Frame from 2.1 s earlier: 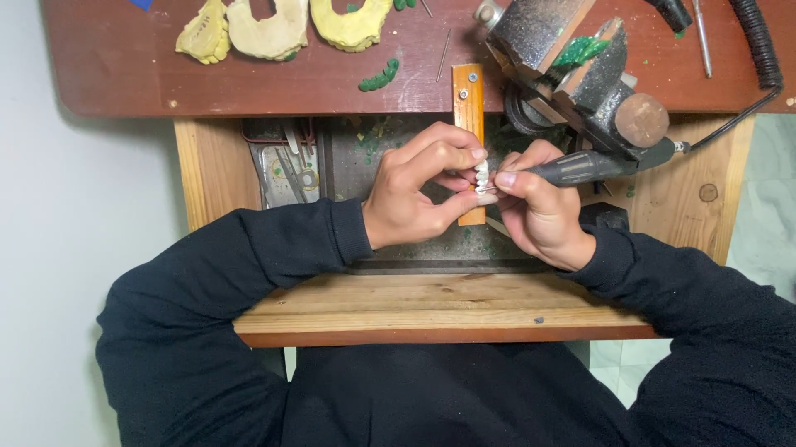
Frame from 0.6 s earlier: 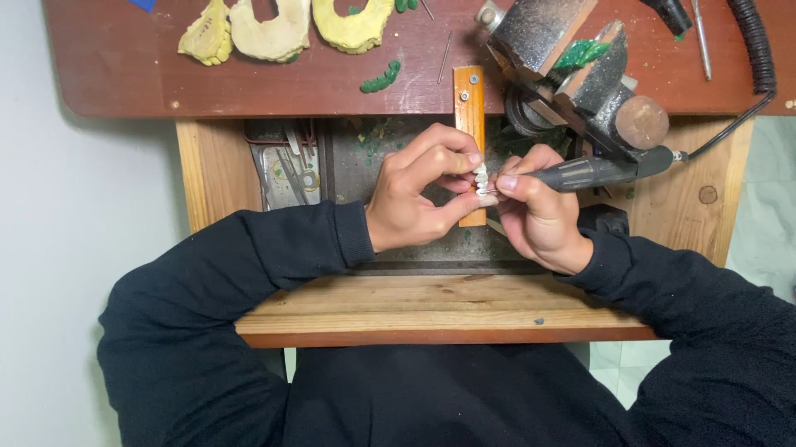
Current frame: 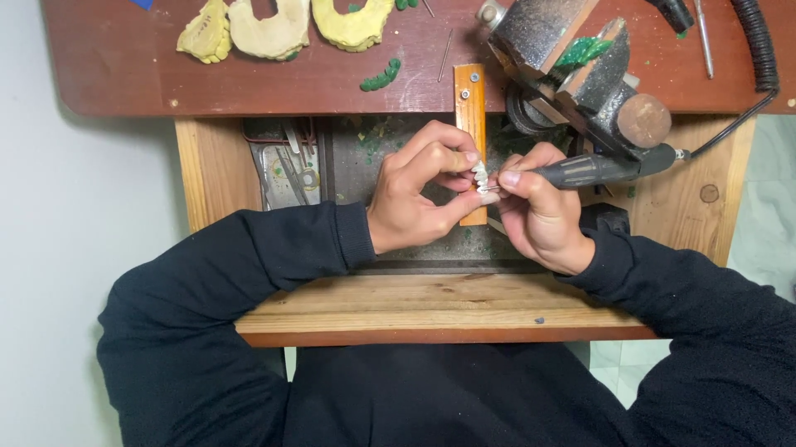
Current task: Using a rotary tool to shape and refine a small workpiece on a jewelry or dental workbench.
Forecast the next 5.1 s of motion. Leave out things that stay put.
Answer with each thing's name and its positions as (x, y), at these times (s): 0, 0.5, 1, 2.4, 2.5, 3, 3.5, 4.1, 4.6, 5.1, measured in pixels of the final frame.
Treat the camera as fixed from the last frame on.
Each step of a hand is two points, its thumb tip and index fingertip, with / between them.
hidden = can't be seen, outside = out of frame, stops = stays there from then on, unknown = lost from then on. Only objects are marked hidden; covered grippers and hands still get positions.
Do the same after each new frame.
small silver dental grill: (480, 178) (480, 177) (480, 179) (481, 179) (480, 179) (480, 178) (479, 186) (465, 194) stops
left hand: (489, 189)/(481, 161) (488, 190)/(480, 165) (490, 189)/(478, 164) (489, 188)/(478, 166) (489, 189)/(477, 166) (489, 189)/(477, 167) (492, 190)/(486, 179) (490, 187)/(474, 194) stops

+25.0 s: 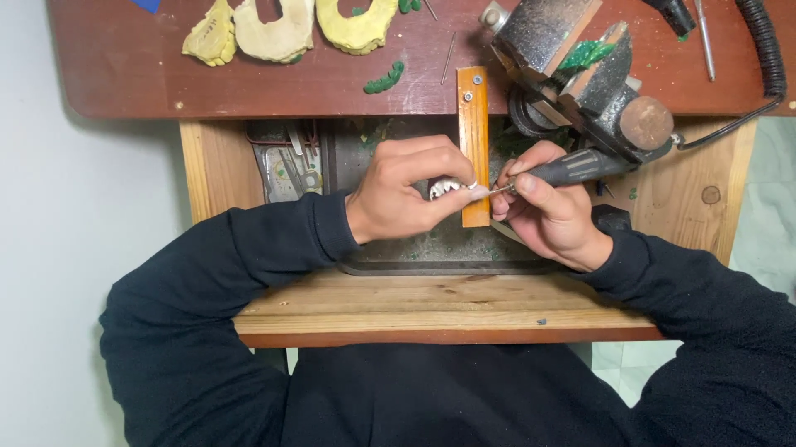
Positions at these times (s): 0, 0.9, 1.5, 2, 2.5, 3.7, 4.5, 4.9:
small silver dental grill: (448, 187) (465, 190) (466, 199) (466, 197) stops
dark gray corded rotary tool: (591, 165) (625, 189) (614, 185) (606, 185) stops
left hand: (483, 188)/(478, 185) (479, 200)/(492, 167) (474, 200)/(485, 173) (475, 203)/(480, 179) stops
right hand: (523, 181)/(517, 169) (515, 205)/(531, 182) (508, 190)/(526, 172) (495, 194)/(517, 179) stops

